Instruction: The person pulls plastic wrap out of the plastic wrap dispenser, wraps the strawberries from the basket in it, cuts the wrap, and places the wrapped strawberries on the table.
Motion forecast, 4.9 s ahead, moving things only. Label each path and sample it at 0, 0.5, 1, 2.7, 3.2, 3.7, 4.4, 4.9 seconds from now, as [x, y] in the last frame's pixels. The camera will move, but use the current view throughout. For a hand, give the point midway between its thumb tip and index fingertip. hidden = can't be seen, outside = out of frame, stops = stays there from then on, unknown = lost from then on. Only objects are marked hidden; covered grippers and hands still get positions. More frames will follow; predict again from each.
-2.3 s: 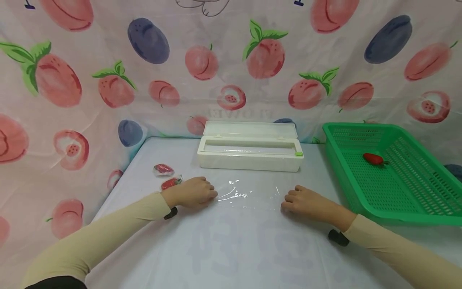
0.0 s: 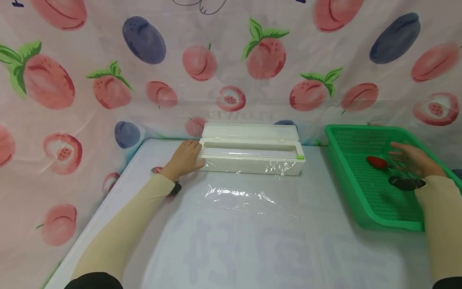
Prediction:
red strawberry: [377, 162] [372, 164] [362, 171] hidden hidden [356, 150] [343, 144] [315, 153]
right hand: [392, 143] [378, 150] [364, 158] [347, 168] unknown

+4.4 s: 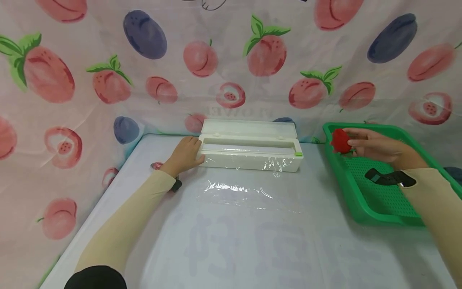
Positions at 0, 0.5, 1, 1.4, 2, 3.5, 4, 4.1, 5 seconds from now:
red strawberry: [341, 141] [314, 150] [286, 165] [266, 178] [253, 188] [250, 190] stops
left hand: [203, 150] [203, 150] [203, 150] [203, 150] [203, 150] [203, 150] [203, 148] [206, 151] [204, 197]
right hand: [343, 138] [313, 151] [285, 166] [267, 179] [254, 189] [251, 191] [259, 186] [264, 185] [291, 208]

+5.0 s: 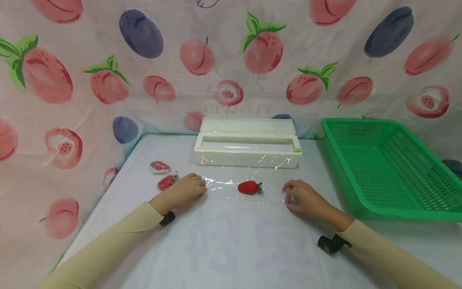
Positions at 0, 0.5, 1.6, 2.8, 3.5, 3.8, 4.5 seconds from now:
red strawberry: [248, 187] [248, 187] [248, 187] [251, 185] [250, 184] [250, 182] [253, 175]
clear plastic wrap sheet: [245, 185] [245, 185] [243, 177] [249, 174] [249, 174] [249, 173] [251, 167]
left hand: [204, 194] [203, 190] [205, 179] [249, 185] [248, 184] [248, 183] [250, 174]
right hand: [290, 204] [286, 206] [284, 183] [253, 187] [253, 182] [253, 183] [254, 173]

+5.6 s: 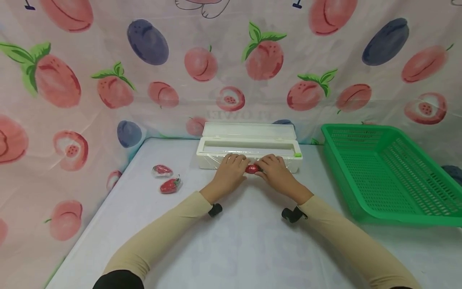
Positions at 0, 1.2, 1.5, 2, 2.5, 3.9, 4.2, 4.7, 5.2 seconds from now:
green sliding cutter tab: [298, 155] [298, 155] [298, 155] [298, 155] [298, 155] [286, 154] [276, 155] [254, 154] [242, 153]
left hand: [248, 169] [250, 168] [245, 173] [268, 160] [293, 154] [288, 153] [276, 154] [256, 153] [243, 153]
right hand: [256, 169] [255, 171] [264, 168] [287, 155] stops

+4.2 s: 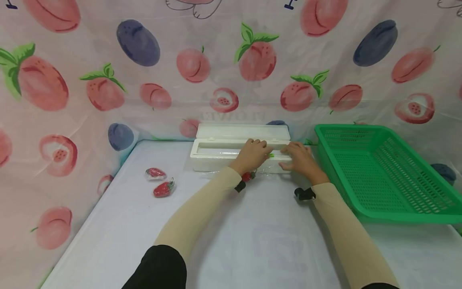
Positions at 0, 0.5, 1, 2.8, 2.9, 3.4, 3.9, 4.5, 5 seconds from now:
red strawberry: [248, 176] [248, 176] [248, 176] [248, 176] [248, 176] [242, 174] [244, 187] [245, 197] [248, 195]
clear plastic wrap sheet: [256, 173] [256, 173] [256, 173] [256, 173] [256, 173] [242, 172] [243, 183] [244, 194] [246, 192]
green sliding cutter tab: [270, 156] [249, 155] [236, 154] hidden [194, 153] stops
left hand: [271, 155] [250, 154] [237, 154] [213, 155] [226, 163] [240, 171] [240, 188] [243, 198] [244, 194]
right hand: [281, 158] [281, 158] [282, 158] [274, 156] [263, 166] [250, 170] [252, 186] [251, 198] [252, 194]

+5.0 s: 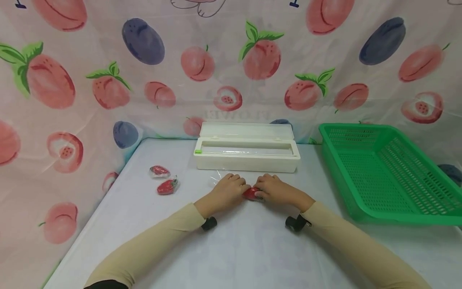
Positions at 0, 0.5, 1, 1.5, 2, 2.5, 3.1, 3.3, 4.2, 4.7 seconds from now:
red strawberry: [251, 193] [251, 193] [251, 193] [250, 191] [249, 190] [251, 190] [251, 189] [251, 190] [254, 185] [256, 185]
clear plastic wrap sheet: [250, 191] [251, 192] [251, 192] [250, 190] [249, 190] [251, 190] [251, 189] [251, 190] [254, 185] [258, 186]
left hand: [247, 193] [248, 194] [247, 194] [248, 191] [246, 191] [247, 191] [244, 191] [244, 191] [248, 183] [250, 185]
right hand: [255, 193] [255, 194] [254, 193] [254, 189] [253, 191] [255, 191] [261, 191] [263, 191] [257, 182] [275, 186]

